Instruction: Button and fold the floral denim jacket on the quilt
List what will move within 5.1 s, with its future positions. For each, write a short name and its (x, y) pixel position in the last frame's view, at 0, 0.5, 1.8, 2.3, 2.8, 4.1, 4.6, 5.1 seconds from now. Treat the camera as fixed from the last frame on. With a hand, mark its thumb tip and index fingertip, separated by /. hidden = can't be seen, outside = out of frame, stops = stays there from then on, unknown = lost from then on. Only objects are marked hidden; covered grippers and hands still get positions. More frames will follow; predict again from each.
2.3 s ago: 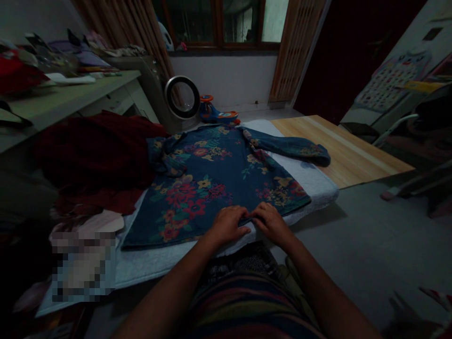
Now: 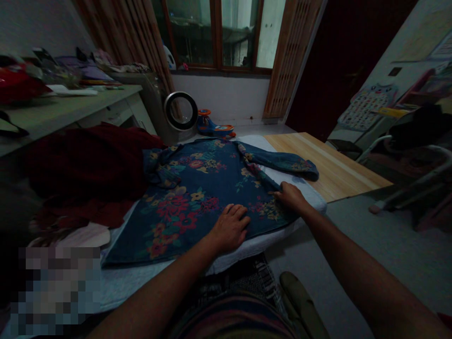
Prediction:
blue floral denim jacket: (203, 191) (204, 191) (208, 180) stops
left hand: (247, 232)/(250, 222) (249, 231)/(254, 210) (215, 195)/(214, 184) unknown
right hand: (274, 192)/(280, 190) (263, 178)/(270, 179) (263, 153)/(263, 154) (257, 151)/(262, 147) (253, 149)/(258, 150) (236, 174)/(241, 167) (233, 181)/(237, 173) (217, 195)/(220, 187)

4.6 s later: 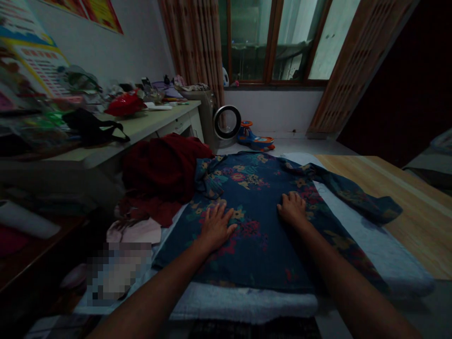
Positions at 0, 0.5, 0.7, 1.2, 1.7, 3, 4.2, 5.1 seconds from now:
left hand: (235, 225)/(233, 210) (197, 238)/(194, 226) (181, 237)/(185, 223) (168, 245)/(176, 230) (226, 284)/(230, 277) (220, 291)/(225, 289) (261, 282)/(265, 280) (260, 280)/(262, 277)
right hand: (277, 204)/(282, 196) (259, 218)/(262, 209) (260, 220)/(259, 211) (244, 255)/(243, 235) (245, 291)/(241, 282) (244, 289)/(242, 290) (293, 282)/(286, 286) (273, 292)/(269, 287)

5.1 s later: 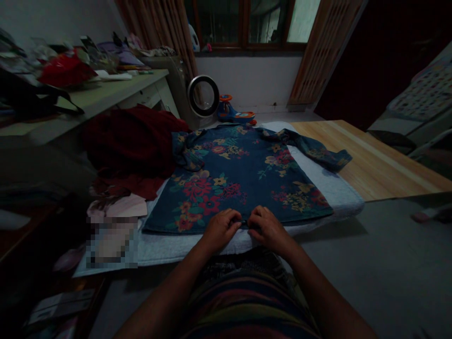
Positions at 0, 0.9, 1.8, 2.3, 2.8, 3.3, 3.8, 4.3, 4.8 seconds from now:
left hand: (239, 224)/(241, 222) (238, 228)/(243, 226) (241, 231)/(244, 230) (239, 231)/(250, 224) (253, 236)/(261, 230) (256, 235)/(265, 227) (273, 226)/(269, 224) (283, 224)/(290, 210) (286, 231)/(295, 220)
right hand: (251, 231)/(247, 227) (250, 229)/(246, 227) (248, 224)/(242, 222) (278, 222)/(269, 222) (280, 227)/(270, 226) (301, 222)/(293, 220) (322, 201)/(325, 200) (320, 199)/(323, 203) (305, 183)/(312, 182)

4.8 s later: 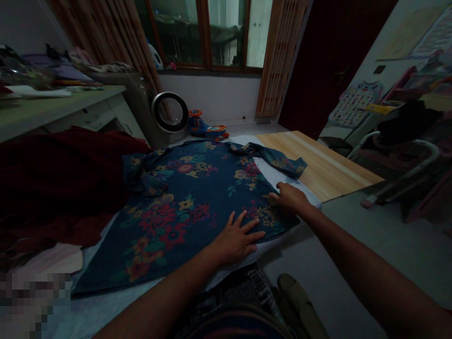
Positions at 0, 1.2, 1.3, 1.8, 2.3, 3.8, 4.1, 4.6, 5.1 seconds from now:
left hand: (257, 249)/(265, 234) (215, 210)/(212, 197) (214, 211)/(211, 197) unknown
right hand: (271, 194)/(277, 192) (237, 204)/(239, 192) stops

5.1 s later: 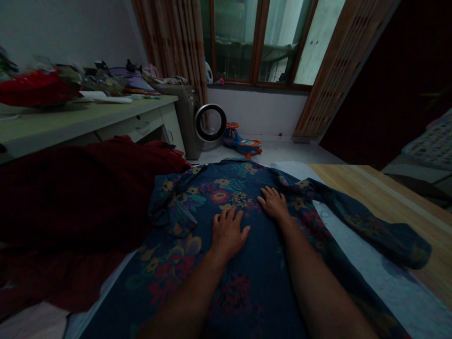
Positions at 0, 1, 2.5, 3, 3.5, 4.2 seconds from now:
right hand: (259, 197)/(261, 189) (253, 190)/(252, 185) (265, 176)/(269, 172) (266, 172)/(267, 171) (256, 181)/(255, 176) (266, 184)/(265, 185)

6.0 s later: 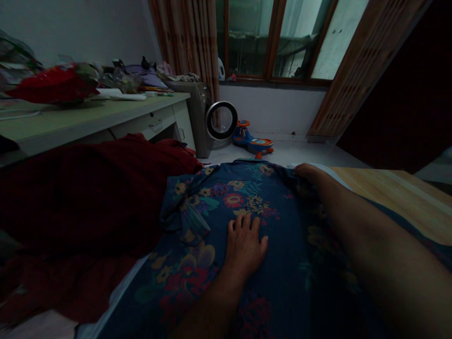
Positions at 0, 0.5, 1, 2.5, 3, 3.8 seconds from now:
left hand: (266, 236)/(260, 220) (266, 236)/(260, 219) (266, 236)/(260, 219) (265, 236)/(260, 219) (266, 236)/(260, 220) (251, 233)/(253, 223)

